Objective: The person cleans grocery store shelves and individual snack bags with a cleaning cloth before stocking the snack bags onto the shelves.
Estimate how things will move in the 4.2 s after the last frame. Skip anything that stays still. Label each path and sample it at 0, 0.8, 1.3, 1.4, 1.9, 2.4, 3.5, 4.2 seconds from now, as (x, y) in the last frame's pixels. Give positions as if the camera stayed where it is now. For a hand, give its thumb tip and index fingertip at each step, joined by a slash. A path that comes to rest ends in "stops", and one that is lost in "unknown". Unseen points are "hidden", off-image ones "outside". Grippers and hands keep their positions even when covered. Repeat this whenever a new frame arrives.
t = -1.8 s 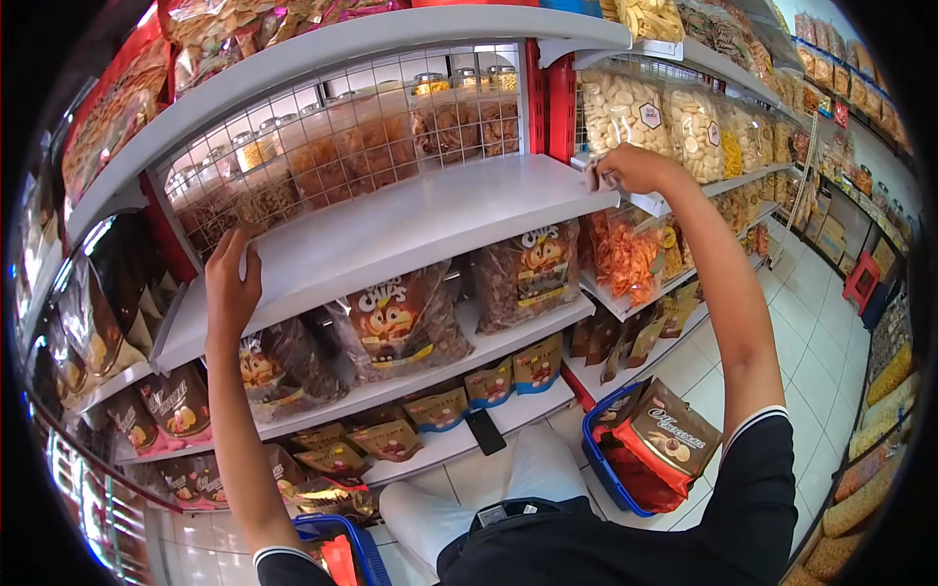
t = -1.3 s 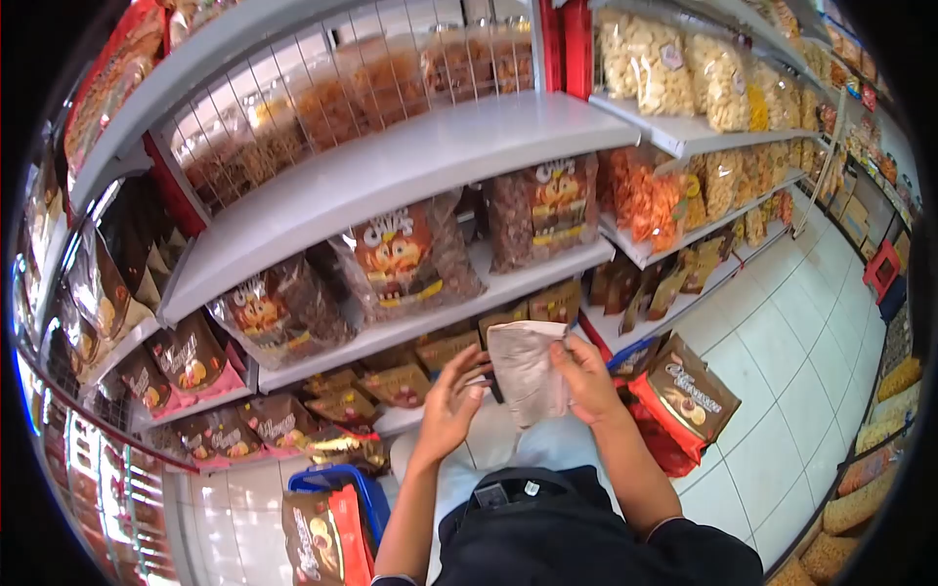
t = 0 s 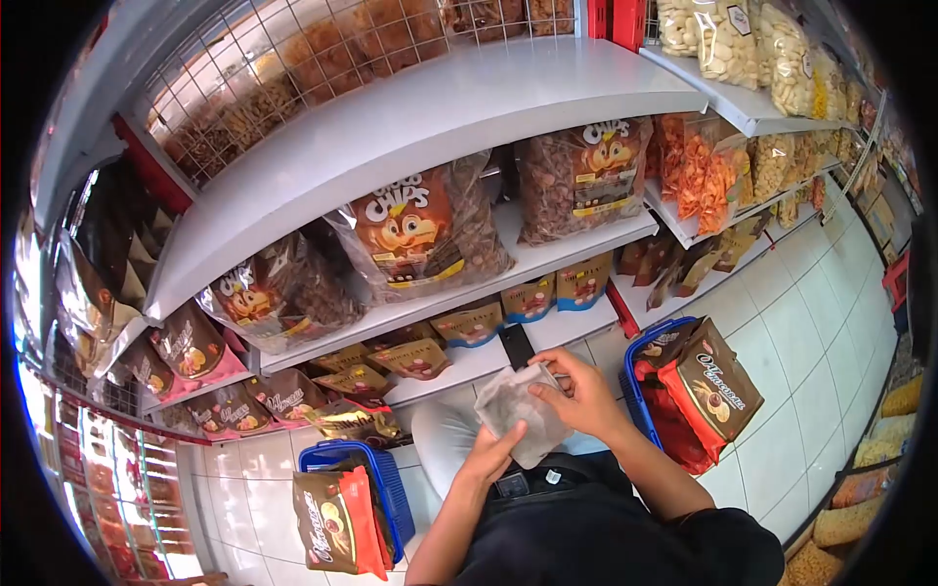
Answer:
white cleaning cloth: (520, 410) (521, 414) (510, 397) (521, 394) (525, 399) (588, 388) (732, 383) (501, 456)
brown and red Oat Chocoball bag: (709, 388) (709, 388) (709, 388) (709, 388) (709, 388) (709, 388) (715, 356) (471, 406)
left hand: (519, 421)/(518, 389) (543, 437)/(530, 381) (498, 416)/(476, 379) (498, 416)/(495, 395) (488, 416)/(478, 413) (507, 393)/(494, 371) (536, 426)/(546, 391) (437, 428)/(472, 404)
right hand: (533, 389)/(536, 362) (538, 408)/(538, 392) (531, 413)/(534, 396) (532, 411)/(535, 391) (538, 425)/(548, 375) (594, 393)/(596, 357) (720, 413)/(724, 404) (523, 473)/(509, 453)

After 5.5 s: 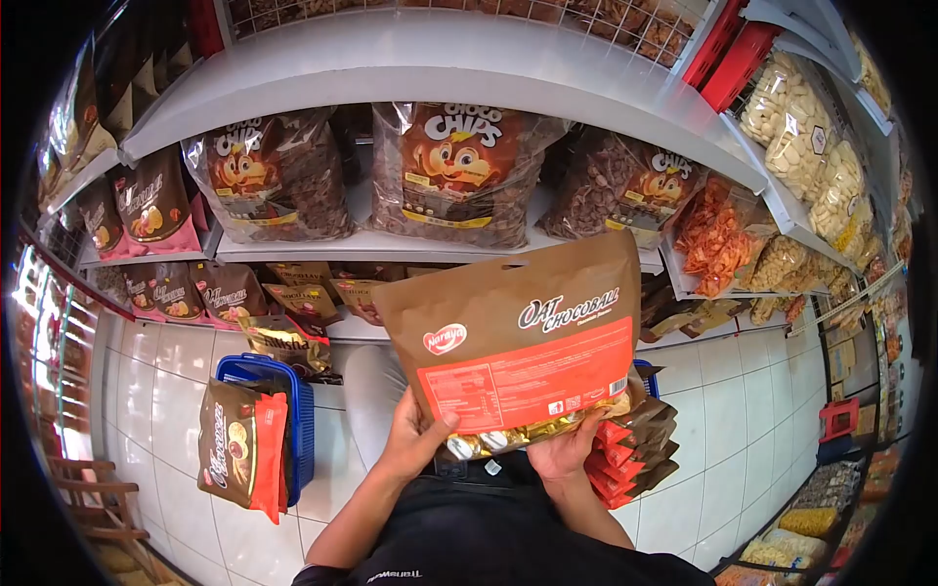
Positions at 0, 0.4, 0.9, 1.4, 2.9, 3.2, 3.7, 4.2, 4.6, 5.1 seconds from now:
white cleaning cloth: hidden hidden (554, 367) (556, 312) (413, 389) (435, 320) (417, 453) (534, 328) (436, 398) (499, 316)
brown and red Oat Chocoball bag: (516, 344) (488, 344) (438, 365) hidden hidden hidden hidden hidden hidden hidden
left hand: (455, 412)/(441, 369) (403, 394)/(428, 371) unknown
right hand: (605, 413)/(568, 368) (607, 417)/(561, 367) (568, 397)/(539, 361) (562, 362)/(549, 329) (471, 422)/(421, 401) (462, 364)/(403, 329) (453, 470)/(399, 443) (552, 357)/(549, 320) (455, 428)/(402, 402) (515, 341)/(497, 304)

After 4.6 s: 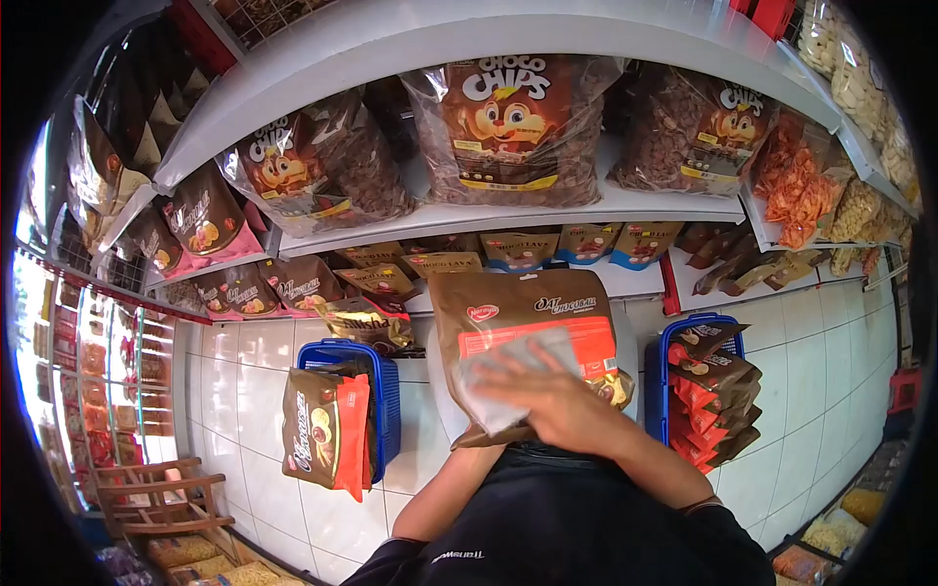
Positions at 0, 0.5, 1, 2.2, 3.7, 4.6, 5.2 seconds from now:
white cleaning cloth: (513, 377) (577, 283) (491, 388) (630, 339) (534, 376) (497, 388) (589, 390)
brown and red Oat Chocoball bag: hidden hidden (515, 334) (499, 332) (525, 325) (522, 325) (484, 331)
right hand: (534, 406)/(477, 383) (595, 309)/(573, 270) (504, 431)/(452, 413) (649, 355)/(628, 324) (538, 407)/(495, 371) (505, 426)/(458, 412) (609, 413)/(579, 409)

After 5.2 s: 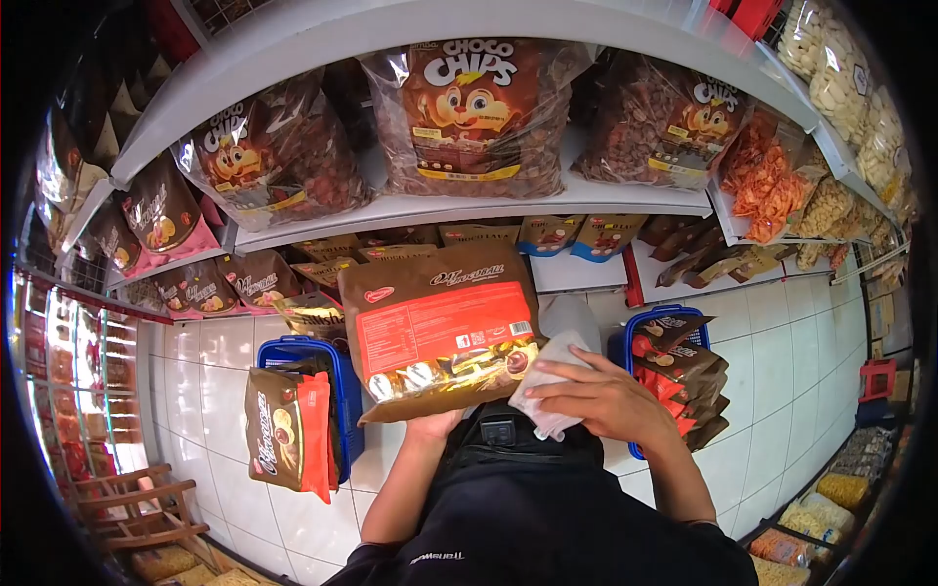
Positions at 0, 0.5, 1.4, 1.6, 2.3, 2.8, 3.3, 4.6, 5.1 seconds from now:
white cleaning cloth: (554, 385) hidden hidden hidden (648, 294) (516, 341) (569, 259) (537, 320) (472, 420)
brown and red Oat Chocoball bag: (444, 325) (537, 362) (538, 351) (526, 349) (450, 314) (491, 316) (488, 329) (489, 327) hidden
left hand: (405, 358)/(444, 330) (540, 408)/(506, 340) (442, 349)/(468, 330) (438, 348)/(464, 329) (387, 344)/(410, 318) (438, 350)/(463, 319) (454, 355)/(478, 333) (448, 348)/(472, 320) unknown
right hand: (575, 408)/(544, 405) (555, 355)/(540, 334) (544, 336)/(530, 315) (587, 313)/(570, 300) (662, 305)/(653, 279) (527, 379)/(496, 323) (585, 301)/(572, 253) (560, 349)/(529, 306) (478, 447)/(438, 429)

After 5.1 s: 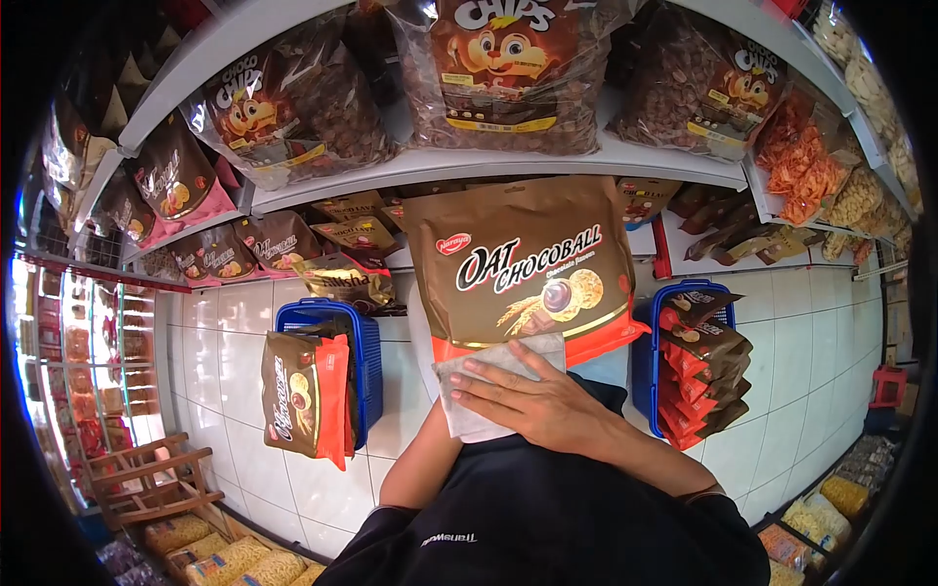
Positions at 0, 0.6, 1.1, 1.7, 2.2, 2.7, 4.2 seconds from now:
white cleaning cloth: (498, 387) (586, 371) (641, 248) (628, 337) (628, 280) (628, 351) (495, 295)
right hand: (503, 417)/(462, 396) (599, 388)/(566, 369) (669, 279)/(651, 233) (656, 337)/(627, 319) (632, 302)/(611, 284) (646, 362)/(623, 349) (526, 324)/(466, 296)

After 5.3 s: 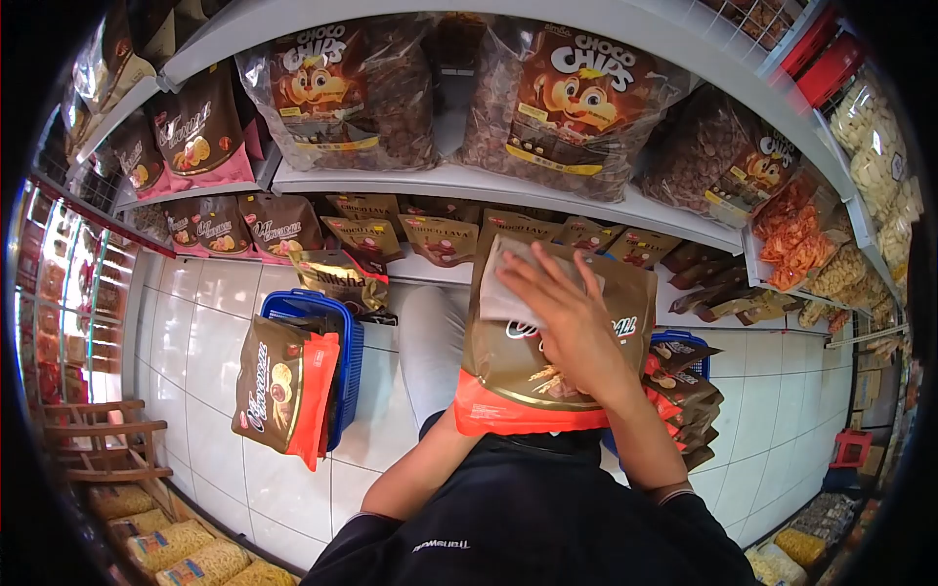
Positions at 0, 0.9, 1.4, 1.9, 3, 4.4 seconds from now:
white cleaning cloth: (525, 283) (577, 393) (633, 391) (627, 415) (608, 409) (662, 318)
brown and red Oat Chocoball bag: (554, 325) (524, 314) (526, 315) (528, 316) (498, 317) hidden
left hand: (496, 325)/(527, 297) (454, 335)/(473, 309) unknown
right hand: (551, 324)/(504, 275) (592, 419)/(545, 406) (659, 408)/(634, 381) (635, 378)/(625, 364) (617, 361)/(602, 367) (655, 353)/(669, 311)

